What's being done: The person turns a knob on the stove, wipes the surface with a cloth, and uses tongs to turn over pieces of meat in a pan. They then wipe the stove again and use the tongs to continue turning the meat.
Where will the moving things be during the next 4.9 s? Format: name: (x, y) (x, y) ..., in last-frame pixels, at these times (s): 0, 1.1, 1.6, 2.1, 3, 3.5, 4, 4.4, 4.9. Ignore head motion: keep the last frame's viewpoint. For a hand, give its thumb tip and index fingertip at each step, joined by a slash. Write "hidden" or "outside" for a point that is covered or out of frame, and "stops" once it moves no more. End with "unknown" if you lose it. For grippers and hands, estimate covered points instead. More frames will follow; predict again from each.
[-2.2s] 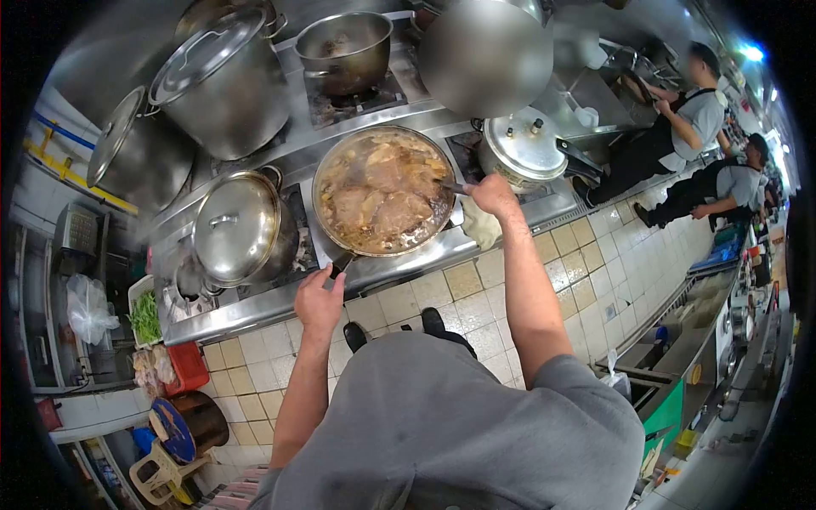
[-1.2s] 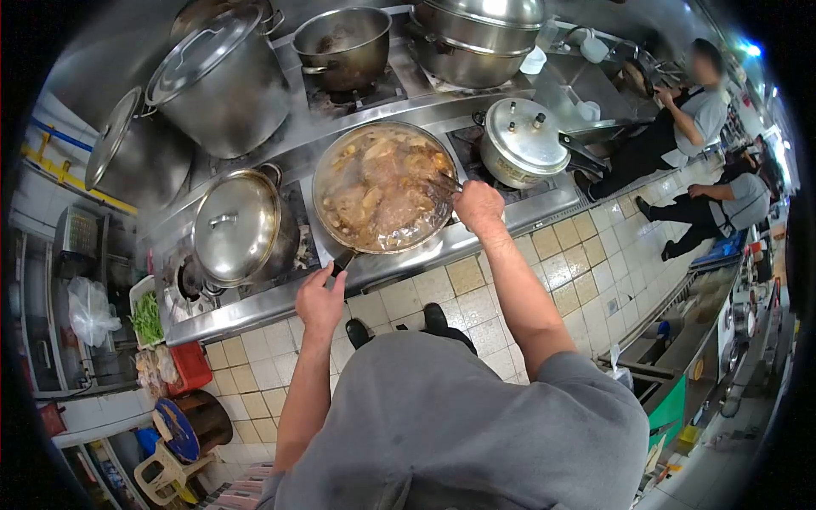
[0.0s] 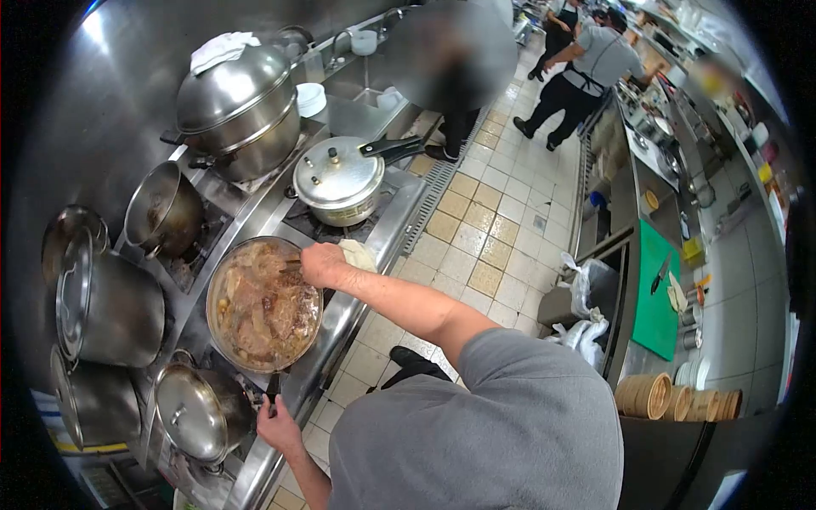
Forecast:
metal tongs: (293, 266) (261, 276) (274, 258) (276, 264) (269, 267) (265, 270) (297, 258) (319, 263) (301, 257)
browned meat piece: hidden hidden hidden hidden (261, 263) (259, 277) (274, 273) (284, 276) (276, 275)
right hand: (313, 266)/(314, 263) (275, 273)/(280, 271) (280, 267)/(291, 250) (279, 267)/(290, 257) (267, 285)/(269, 280) (277, 262)/(281, 256) (312, 256)/(313, 250) (333, 263)/(335, 257) (310, 257)/(316, 253)

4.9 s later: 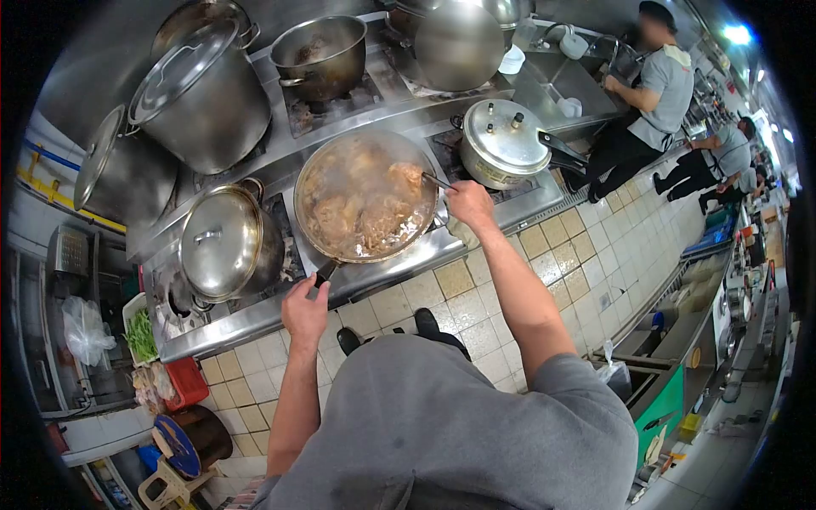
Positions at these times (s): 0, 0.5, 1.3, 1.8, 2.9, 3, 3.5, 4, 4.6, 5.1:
metal tongs: (439, 181) (438, 176) (418, 175) (397, 168) (400, 169) (397, 163) (420, 186) (437, 224) (433, 220) (423, 230)
browned meat piece: (405, 180) (401, 172) (392, 170) (380, 172) (394, 174) stops
right hand: (448, 188)/(453, 189) (451, 187)/(459, 184) (428, 179)/(437, 179) (414, 164)/(415, 162) (417, 173)/(418, 171) (417, 169)/(418, 168) (441, 201)/(444, 194) (453, 243)/(456, 229) (446, 237)/(452, 223) (437, 244)/(443, 229)

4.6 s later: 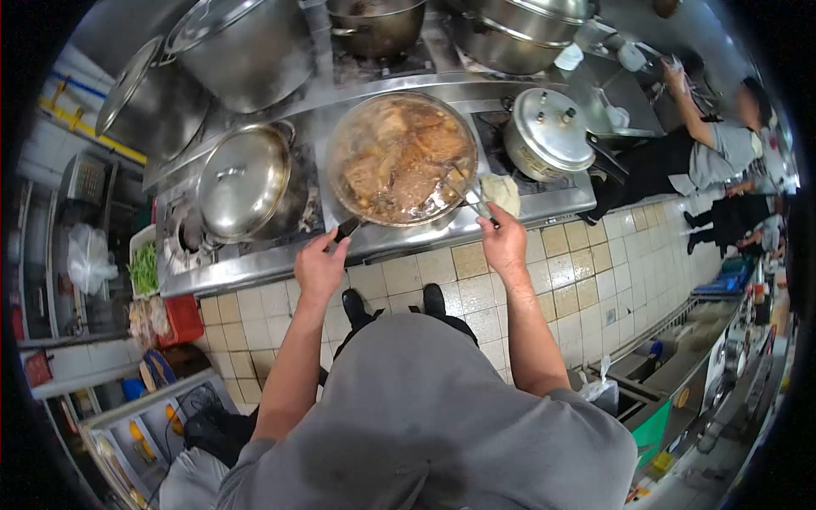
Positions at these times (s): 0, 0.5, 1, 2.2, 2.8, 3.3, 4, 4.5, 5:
metal tongs: (469, 195) (457, 203) (452, 221) (412, 189) (364, 181) (417, 189) (439, 186) (392, 179) (424, 208)
browned meat piece: (367, 173) (367, 173) (367, 173) (367, 173) (367, 179) (386, 183) (396, 182) (382, 187) (393, 187)
right hand: (480, 216)/(488, 202) (469, 221)/(477, 207) (463, 230)/(467, 217) (427, 201)/(431, 188) (389, 184)/(390, 181) (435, 198)/(436, 188) (453, 198)/(460, 194) (418, 185)/(424, 185) (442, 211)/(440, 196)

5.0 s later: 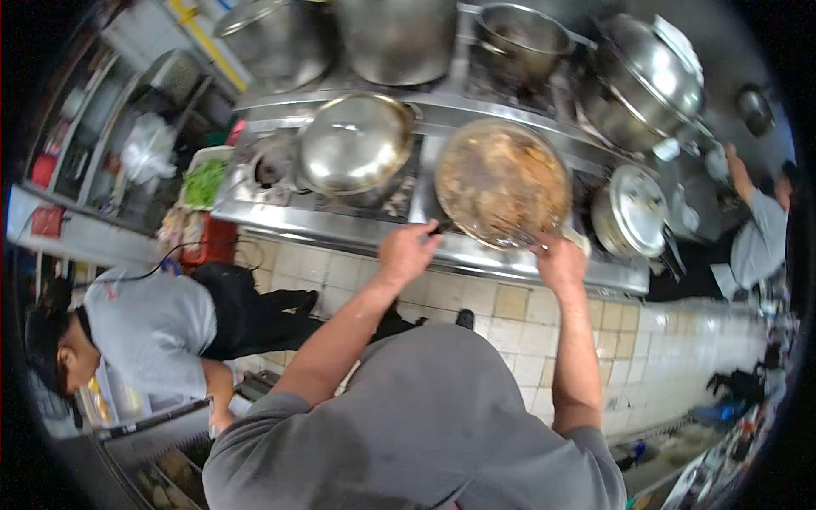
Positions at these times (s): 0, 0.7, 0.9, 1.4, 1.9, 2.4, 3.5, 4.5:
metal tongs: (520, 237) (541, 210) (540, 202) (513, 198) (527, 208) (528, 199) (525, 230) (550, 246)
browned meat piece: (498, 208) (504, 200) (502, 196) (497, 202) (499, 200) (497, 199) (489, 192) (486, 190)
right hand: (535, 246)/(537, 233) (554, 229)/(558, 226) (553, 218)/(555, 218) (528, 214)/(533, 212) (539, 226)/(543, 227) (534, 215)/(539, 221) (535, 242)/(539, 242) (560, 259)/(562, 264)

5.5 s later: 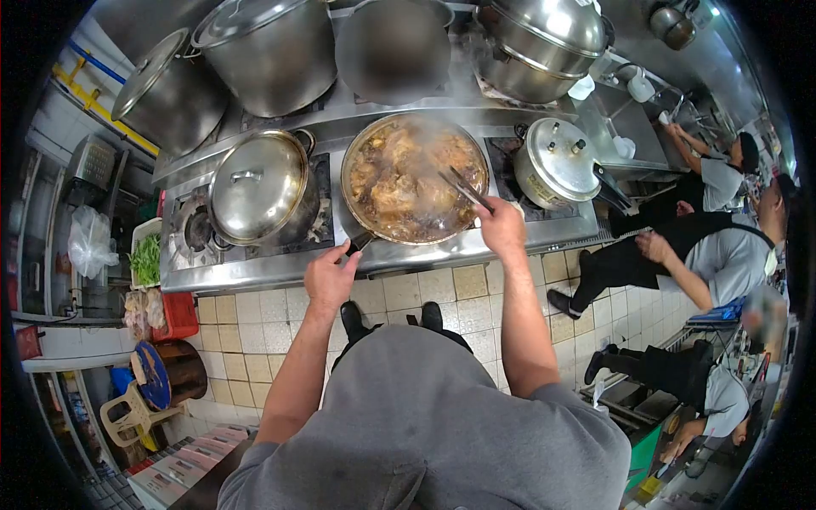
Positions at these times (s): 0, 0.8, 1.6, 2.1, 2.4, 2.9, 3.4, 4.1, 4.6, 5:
metal tongs: (465, 189) (443, 207) (451, 215) (425, 216) (438, 189) (428, 173) (427, 163) (403, 164) (419, 160) (444, 164)
right hand: (475, 204)/(479, 199) (456, 225)/(462, 216) (471, 228)/(472, 225) (439, 221)/(451, 223) (450, 203)/(456, 201) (439, 178)/(442, 179) (440, 169)/(447, 168) (423, 174)/(427, 174) (432, 169)/(441, 170) (455, 173)/(460, 171)

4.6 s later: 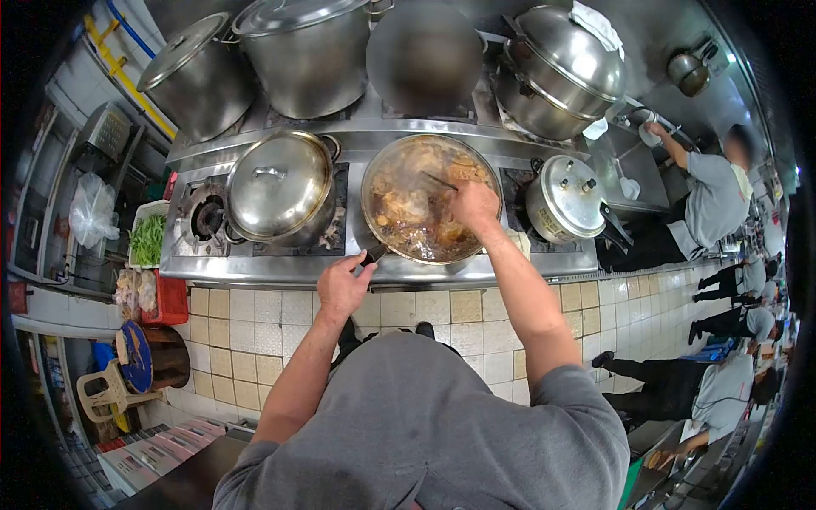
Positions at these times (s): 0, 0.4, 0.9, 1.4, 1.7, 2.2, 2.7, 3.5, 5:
metal tongs: (441, 182) (464, 189) (465, 182) (464, 191) (462, 188) (425, 182) (444, 190) (443, 183) (463, 175)
right hand: (453, 193)/(461, 194) (475, 199)/(479, 198) (477, 193)/(483, 197) (473, 196)/(484, 199) (472, 201)/(480, 203) (433, 197)/(434, 198) (457, 196)/(463, 197) (458, 190)/(458, 195) (470, 179)/(479, 181)

